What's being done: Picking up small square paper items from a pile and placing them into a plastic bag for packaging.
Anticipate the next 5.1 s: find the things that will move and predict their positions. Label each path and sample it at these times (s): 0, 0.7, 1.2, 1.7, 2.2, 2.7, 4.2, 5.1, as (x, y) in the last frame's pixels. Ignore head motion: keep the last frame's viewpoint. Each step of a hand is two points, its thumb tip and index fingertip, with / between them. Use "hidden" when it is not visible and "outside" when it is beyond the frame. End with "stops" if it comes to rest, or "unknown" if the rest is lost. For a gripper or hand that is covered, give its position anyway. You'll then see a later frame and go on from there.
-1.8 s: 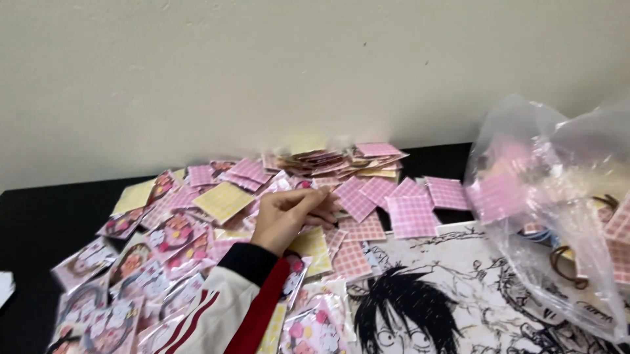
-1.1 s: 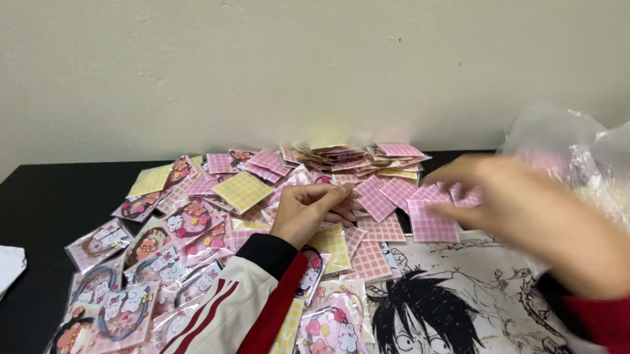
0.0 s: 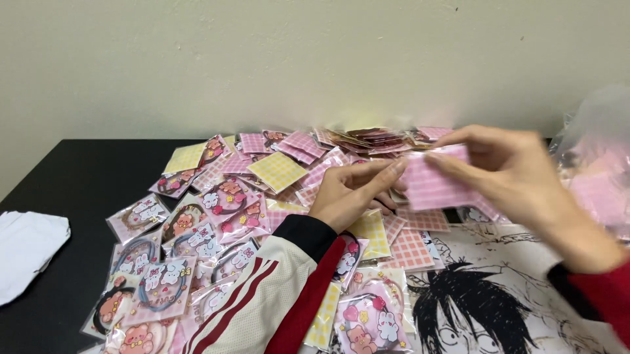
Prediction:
pink checkered packet: (439, 178) (398, 180) (396, 181) (389, 175) (394, 166) (391, 165) (399, 169) (391, 167)
left hand: (399, 173)/(405, 167) (402, 185)/(398, 174) (401, 193)/(395, 165) (402, 180)/(391, 153) (396, 197)/(386, 151) (400, 184)/(402, 173) (397, 179)/(401, 180) (387, 166)/(393, 181)
right hand: (441, 166)/(432, 154) (411, 167)/(416, 143) (404, 170)/(418, 139) (410, 173)/(416, 161) (410, 179)/(413, 158) (404, 186)/(405, 159) (431, 172)/(430, 154) (435, 165)/(438, 146)

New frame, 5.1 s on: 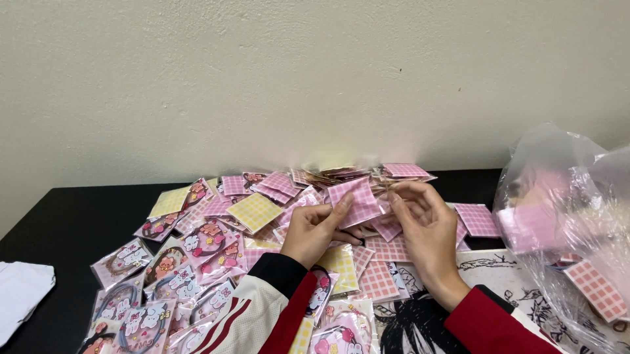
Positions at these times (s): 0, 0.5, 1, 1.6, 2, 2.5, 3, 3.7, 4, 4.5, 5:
pink checkered packet: (355, 202) (356, 197) (354, 199) (345, 204) (352, 210) (360, 216) (362, 214) (366, 214) stops
blue hair ties: hidden hidden (381, 189) outside (574, 267) stops
left hand: (352, 201)/(358, 214) (346, 191)/(362, 210) (347, 193)/(363, 209) (355, 218)/(335, 190) unknown
right hand: (392, 199)/(394, 182) (386, 198)/(374, 187) (382, 199)/(381, 195) outside (594, 188)/(590, 191) (487, 160)/(476, 154) (408, 193)/(396, 199) (389, 196)/(386, 192) (387, 199)/(383, 193) (385, 202)/(386, 193) (386, 204)/(386, 195)

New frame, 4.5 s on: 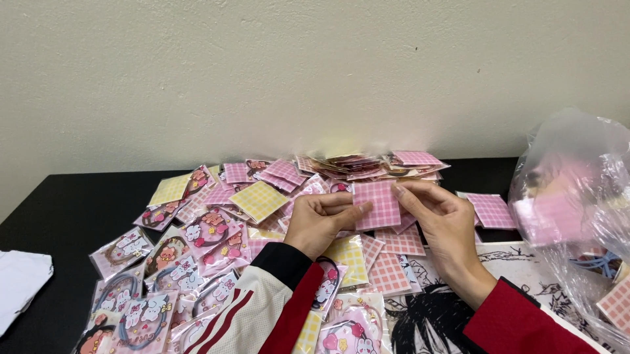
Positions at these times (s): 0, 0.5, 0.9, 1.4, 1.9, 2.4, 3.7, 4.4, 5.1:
pink checkered packet: (376, 205) (378, 206) (377, 207) (375, 207) (376, 207) (366, 210) (373, 207) outside (612, 236)
left hand: (367, 209)/(366, 197) (367, 210)/(367, 197) (369, 211)/(370, 204) (364, 202)/(366, 203) (364, 203)/(367, 202) (370, 204)/(373, 196) (350, 203)/(356, 197) (342, 190)/(354, 194) (391, 202)/(392, 167)
right hand: (396, 191)/(396, 182) (396, 194)/(396, 185) (398, 198)/(396, 187) (397, 197)/(395, 187) (398, 196)/(401, 177) (391, 204)/(382, 195) (390, 191)/(386, 187) outside outside

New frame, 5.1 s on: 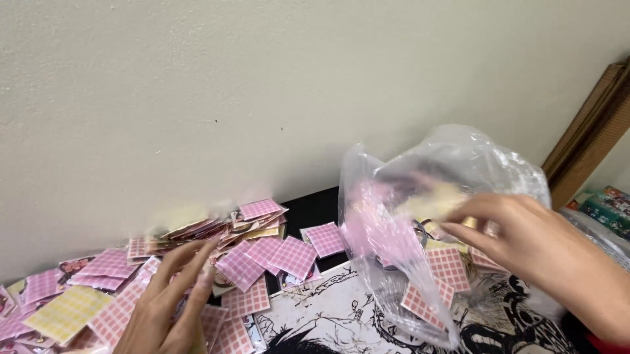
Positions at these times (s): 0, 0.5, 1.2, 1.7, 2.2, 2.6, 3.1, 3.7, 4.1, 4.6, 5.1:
clear plastic bag: (438, 226) (438, 226) (435, 215) (486, 202) (480, 179) (475, 211) (355, 235) stops
pink checkered packet with cartoon front: hidden hidden hidden hidden hidden hidden hidden (197, 255) (191, 265) (175, 254) (176, 274)
pink checkered packet: (325, 239) (325, 239) (325, 239) (325, 239) (325, 239) (325, 239) (315, 251) hidden hidden hidden hidden
left hand: (210, 278)/(215, 237) (175, 258)/(176, 226) (481, 317)/(475, 318) (469, 112)/(498, 79) (356, 63)/(377, 39) (364, 30)/(382, 8) (218, 209)/(212, 176) (164, 279)/(177, 261) (170, 282)/(178, 277) (157, 278)/(177, 285) (179, 285)/(191, 286)
right hand: (445, 234)/(444, 230) (511, 353)/(498, 335) unknown

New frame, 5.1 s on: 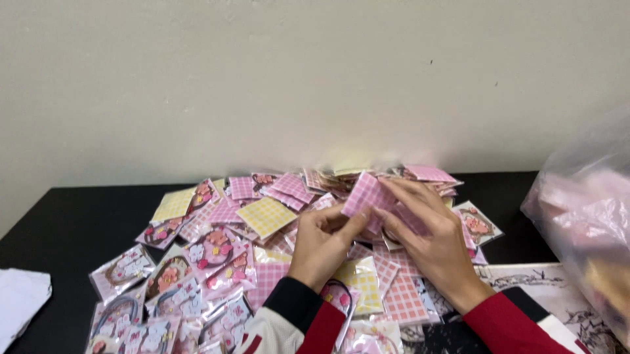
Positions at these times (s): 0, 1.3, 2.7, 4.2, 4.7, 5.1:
pink checkered packet with cartoon front: (368, 200) (380, 208) (386, 209) (385, 225) (375, 217) (382, 210)
black hair tie: hidden hidden hidden (426, 220) outside outside
left hand: (371, 211)/(376, 215) (381, 219)/(384, 211) (364, 219)/(368, 236) (366, 229)/(362, 206) (364, 228)/(359, 212) (371, 216)/(376, 216)
right hand: (383, 216)/(383, 177) (387, 203)/(385, 197) (409, 183)/(405, 167) (446, 229)/(443, 227) outside outside

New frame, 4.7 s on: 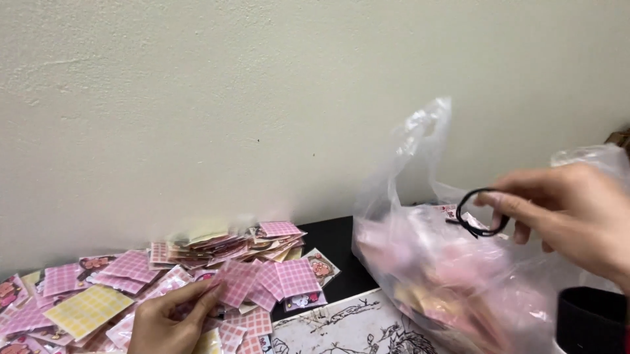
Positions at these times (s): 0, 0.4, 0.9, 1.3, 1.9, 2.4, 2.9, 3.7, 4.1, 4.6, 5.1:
pink checkered packet with cartoon front: (234, 282) (234, 275) (227, 271) (228, 269) (228, 272) (220, 266) (232, 276) (235, 278) (236, 279) (235, 280) (232, 276)
black hair tie: (482, 212) (429, 288) hidden hidden hidden hidden hidden hidden hidden hidden hidden
left hand: (222, 296)/(218, 279) (222, 284)/(231, 282) (222, 284)/(224, 280) (223, 285)/(216, 275) (222, 289)/(221, 282) (217, 277)/(221, 265) (230, 290)/(225, 270) (221, 285)/(225, 274) (221, 286)/(225, 277) (215, 278)/(222, 274) (218, 277)/(221, 270)
right hand: (485, 203)/(473, 208) (422, 168)/(424, 178) (341, 348)/(335, 313) (310, 336)/(309, 326) (428, 178)/(430, 178) (245, 259)/(239, 262) (264, 243)/(252, 255) (256, 256)/(256, 251) (256, 260)/(258, 251) (252, 263)/(256, 251) (248, 261)/(246, 257)

